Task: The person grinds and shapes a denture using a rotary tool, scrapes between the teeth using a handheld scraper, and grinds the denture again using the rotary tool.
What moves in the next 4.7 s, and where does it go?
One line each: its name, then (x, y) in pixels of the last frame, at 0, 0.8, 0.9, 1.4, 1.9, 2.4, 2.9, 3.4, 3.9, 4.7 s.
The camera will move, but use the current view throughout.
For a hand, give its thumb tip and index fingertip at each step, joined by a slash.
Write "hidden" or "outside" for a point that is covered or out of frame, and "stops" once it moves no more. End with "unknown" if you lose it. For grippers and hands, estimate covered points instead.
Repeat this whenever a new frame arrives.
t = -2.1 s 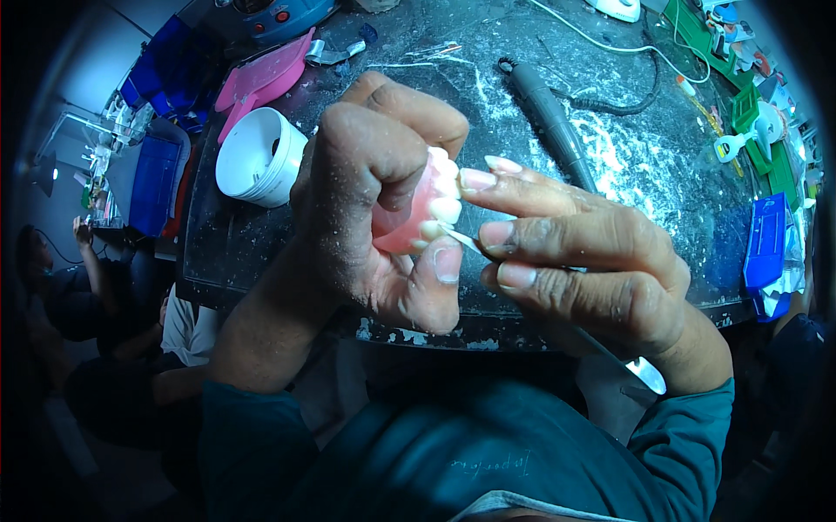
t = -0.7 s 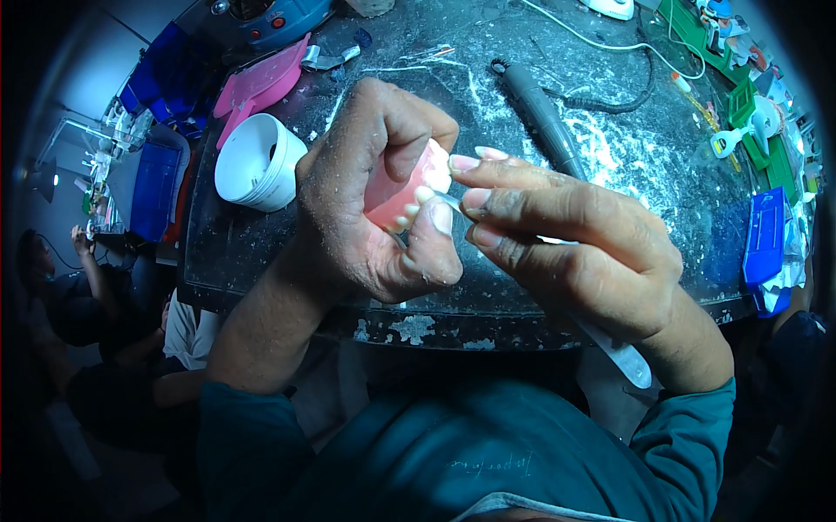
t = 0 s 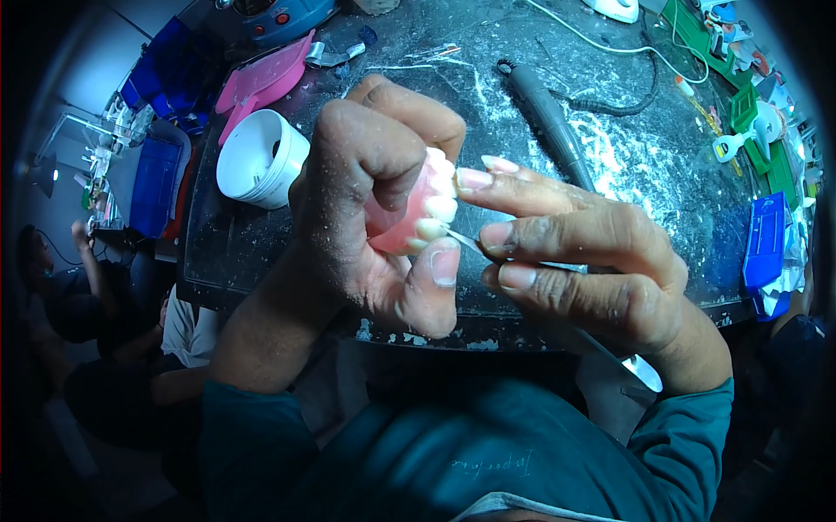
metal hand scraper: (551, 308) (557, 303) (554, 299) (549, 290) (556, 307) (562, 306) (547, 289) (560, 313) (561, 315) (575, 329)
left hand: (466, 264)/(404, 167) (470, 271)/(404, 172) (453, 253)/(411, 172) (443, 218)/(422, 156) (460, 259)/(396, 180) (441, 247)/(417, 179) (444, 232)/(412, 170) (441, 240)/(417, 168) (438, 242)/(414, 175) (446, 239)/(393, 153)
right hand: (502, 287)/(510, 273) (492, 283)/(521, 265) (493, 276)/(521, 259) (501, 255)/(511, 261) (494, 285)/(518, 270) (492, 288)/(499, 265) (493, 272)/(489, 275) (494, 279)/(520, 270) (486, 280)/(520, 268) (507, 293)/(525, 292)

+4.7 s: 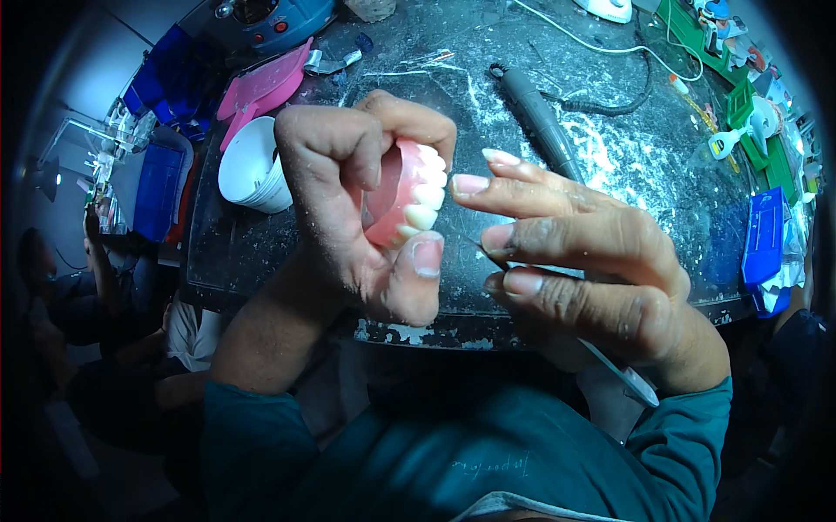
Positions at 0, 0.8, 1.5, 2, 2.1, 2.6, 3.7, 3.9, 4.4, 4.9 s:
pink denture with white teeth: (408, 193) (376, 91) (374, 91) (358, 99) (367, 99) (370, 100) (358, 100) (355, 98) (356, 97) (343, 97)
metal hand scraper: (562, 321) (655, 87) (610, 101) (594, 96) (590, 95) hidden hidden hidden hidden hidden
dark gray rotary tool handpiece: (539, 125) (539, 125) (539, 125) (539, 125) (539, 125) (584, 74) (616, 143) (612, 141) stops
pink grinding stone bit: hidden (587, 215) (587, 215) (587, 215) (588, 212) (591, 194) (476, 130) (473, 130) (467, 130) (465, 132)
left hand: (438, 237)/(385, 154) (344, 45)/(417, 62) (326, 45)/(410, 64) (309, 44)/(405, 62) (306, 39)/(413, 65) (302, 43)/(421, 57) (271, 47)/(400, 60) (268, 50)/(395, 61) (246, 61)/(381, 50) (231, 77)/(360, 45)
right hand: (498, 290)/(510, 285) (604, 42)/(602, 34) (589, 84)/(591, 78) (556, 107)/(590, 119) (532, 143)/(588, 158) (596, 71)/(555, 97) (561, 159)/(562, 103) (557, 155)/(560, 100) (548, 151)/(549, 101) unknown

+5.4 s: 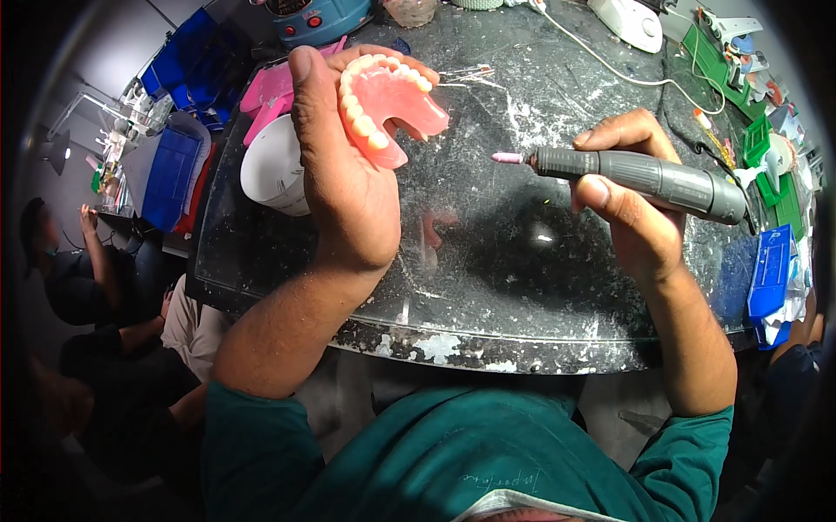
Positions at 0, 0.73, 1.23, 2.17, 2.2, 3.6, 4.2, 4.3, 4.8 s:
pink denture with white teeth: (388, 102) (455, 151) (451, 157) stops
dark gray rotary tool handpiece: (643, 176) (579, 194) (608, 132) (653, 203) (649, 199) (617, 141) (601, 153) (594, 132) (596, 157)
pink grinding stone bit: (508, 158) (645, 262) (676, 6) hidden hidden hidden hidden hidden hidden
small metal bur bit: hidden hidden hidden hidden hidden (671, 83) (669, 59) (668, 54) (703, 212)
left hand: (278, 69)/(398, 51) (448, 126)/(445, 86) (640, 200)/(602, 209) (670, 241)/(629, 237) (671, 238)/(625, 239) (622, 146)/(585, 207) (629, 188)/(598, 202) (618, 175)/(593, 188) (584, 166)/(568, 143)
right hand: (582, 184)/(587, 143) (568, 185)/(538, 198) (670, 108)/(556, 73) (585, 62)/(589, 58) (576, 61)/(582, 57) (694, 61)/(681, 45) (630, 73)/(634, 97) (602, 82)/(605, 135) (671, 106)/(637, 211)

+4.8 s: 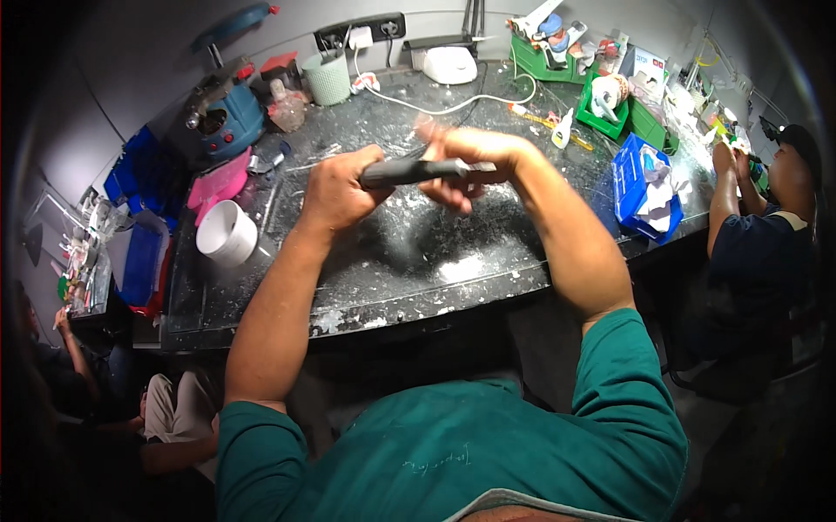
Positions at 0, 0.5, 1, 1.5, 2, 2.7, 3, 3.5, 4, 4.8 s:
pink denture with white teeth: (318, 205) (318, 205) (318, 205) (320, 204) (341, 160) (337, 167) stops
dark gray rotary tool handpiece: (402, 172) (423, 106) (474, 108) (464, 130) (439, 179) (415, 197) (422, 199) (423, 197) (426, 193) (423, 201)
small metal bur bit: (492, 167) (366, 129) (368, 114) (371, 100) (361, 137) (348, 161) (350, 164) (360, 150) (361, 149) (357, 155)
left hand: (396, 181)/(380, 171) (134, 263)/(89, 200) (239, 433)/(235, 407) (321, 228)/(322, 176) (360, 181)/(336, 141) unknown
right hand: (418, 117)/(435, 191) (433, 97)/(405, 109) (419, 106)/(396, 99) (409, 121)/(406, 102) (387, 164)/(386, 135) (380, 194)/(370, 163) (385, 194)/(377, 166) (387, 186)/(379, 159) (388, 185)/(385, 157) (381, 191)/(374, 169)

